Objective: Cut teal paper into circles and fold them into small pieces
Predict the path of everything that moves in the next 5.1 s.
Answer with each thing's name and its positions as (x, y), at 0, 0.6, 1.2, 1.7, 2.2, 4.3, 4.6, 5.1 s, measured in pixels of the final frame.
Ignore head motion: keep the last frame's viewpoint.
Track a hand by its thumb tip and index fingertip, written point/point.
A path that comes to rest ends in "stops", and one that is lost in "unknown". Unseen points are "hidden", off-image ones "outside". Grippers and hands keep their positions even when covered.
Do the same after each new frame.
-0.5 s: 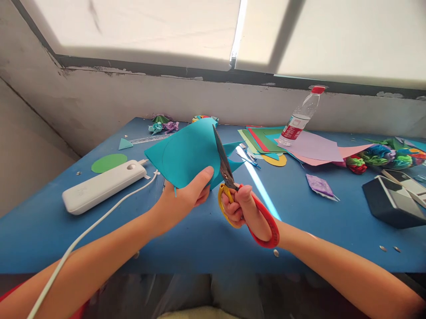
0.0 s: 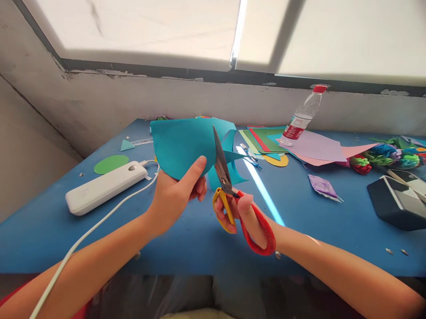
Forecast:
teal paper with traced circle: (186, 148) (165, 133) (189, 160) (188, 164) (188, 164) (190, 163) (190, 162) (190, 156)
left hand: (204, 160)/(195, 189) (186, 142)/(181, 163) (213, 171)/(206, 196) (219, 176)/(210, 197) (222, 174)/(215, 215) (221, 176)/(205, 204) (218, 175)/(206, 202) (211, 166)/(196, 189)
right hand: (248, 196)/(222, 213) (246, 197)/(205, 211) (252, 196)/(205, 205) (250, 201)/(204, 209) (263, 195)/(209, 218) unknown

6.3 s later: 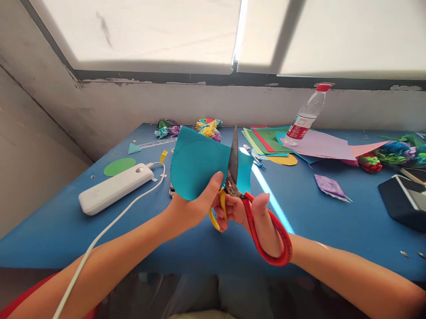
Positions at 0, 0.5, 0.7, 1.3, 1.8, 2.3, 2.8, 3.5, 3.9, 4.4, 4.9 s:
scissors with red and yellow handles: (232, 188) (233, 188) (233, 187) (234, 181) (231, 156) (233, 169) (239, 177) (233, 181) (240, 182) stops
teal paper with traced circle: (199, 163) (198, 162) (198, 161) (198, 151) (201, 112) (206, 142) (219, 159) (207, 155) (210, 155) stops
left hand: (224, 176)/(216, 201) (225, 175)/(210, 198) (225, 174)/(209, 200) (219, 165)/(202, 187) (218, 123)/(209, 133) (218, 149)/(211, 160) (232, 171)/(221, 189) (226, 165)/(212, 184) (230, 167)/(219, 186) (233, 170)/(226, 194) (234, 170)/(220, 198)
right hand: (266, 194)/(216, 218) (261, 195)/(218, 213) (264, 192)/(220, 213) (261, 182)/(228, 207) (253, 153)/(218, 182) (263, 161)/(213, 196) (259, 168)/(218, 193) (257, 174)/(216, 205) (271, 194)/(218, 196) (271, 191)/(224, 204) (274, 189)/(225, 206)

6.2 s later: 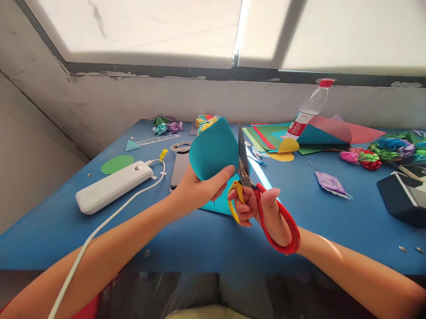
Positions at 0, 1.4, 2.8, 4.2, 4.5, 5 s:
scissors with red and yellow handles: (245, 179) (237, 177) (249, 160) (252, 164) (251, 164) (245, 173)
teal paper with traced circle: (214, 151) (213, 156) (232, 150) (228, 139) (221, 141) (214, 155)
left hand: (235, 166)/(216, 195) (220, 162)/(204, 178) (177, 136)/(185, 137) (230, 167)/(233, 177) (218, 149)/(211, 172) (229, 169)/(219, 182)
right hand: (275, 187)/(233, 203) (248, 174)/(227, 200) (258, 157)/(243, 183) (276, 163)/(245, 194) (272, 163)/(246, 193) (267, 174)/(239, 202)

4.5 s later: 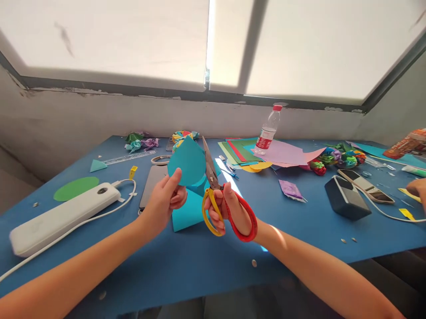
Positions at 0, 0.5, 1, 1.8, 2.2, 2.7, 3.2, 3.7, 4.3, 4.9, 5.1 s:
scissors with red and yellow handles: (213, 182) (208, 191) (207, 194) (206, 199) (206, 198) (207, 200) (207, 202) stops
teal paper with traced circle: (187, 162) (179, 175) (170, 172) (176, 179) (178, 180) (177, 181) (179, 183) stops
left hand: (183, 170)/(179, 192) (194, 188)/(185, 201) (185, 187)/(180, 198) (197, 188)/(186, 210) (197, 188)/(188, 212) (200, 191)/(192, 216) (199, 193)/(189, 218) (201, 195)/(189, 221) (200, 196)/(188, 224) stops
right hand: (228, 180)/(211, 210) (224, 191)/(206, 220) unknown

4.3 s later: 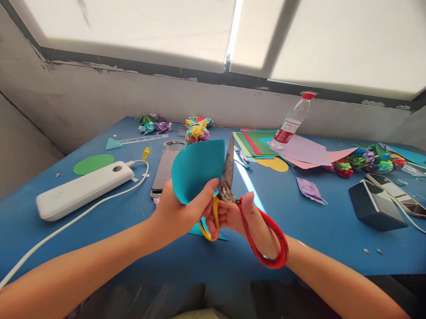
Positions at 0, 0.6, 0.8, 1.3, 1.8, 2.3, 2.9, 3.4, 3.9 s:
scissors with red and yellow handles: (226, 193) (227, 194) (227, 194) (227, 194) (227, 193) (226, 192) (226, 192) (219, 184) (215, 188)
teal paper with traced circle: (197, 169) (197, 170) (197, 171) (197, 171) (195, 171) (193, 168) (194, 169) (186, 159) (177, 155)
left hand: (218, 184)/(204, 212) (220, 183)/(206, 213) (220, 183)/(205, 214) (220, 183)/(205, 214) (218, 183)/(205, 214) (216, 179)/(200, 215) (218, 184)/(203, 195) (205, 170)/(184, 190) (203, 163)/(190, 190)

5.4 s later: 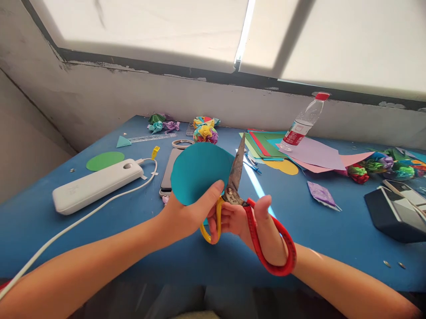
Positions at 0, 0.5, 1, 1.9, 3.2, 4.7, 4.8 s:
teal paper with traced circle: (201, 172) (201, 171) (199, 171) (196, 160) (206, 167) stops
left hand: (228, 182)/(221, 218) (228, 184)/(223, 207) (225, 184)/(214, 198) (216, 174)/(194, 196) (224, 178)/(211, 210) (223, 182)/(205, 206) (223, 182)/(202, 208)

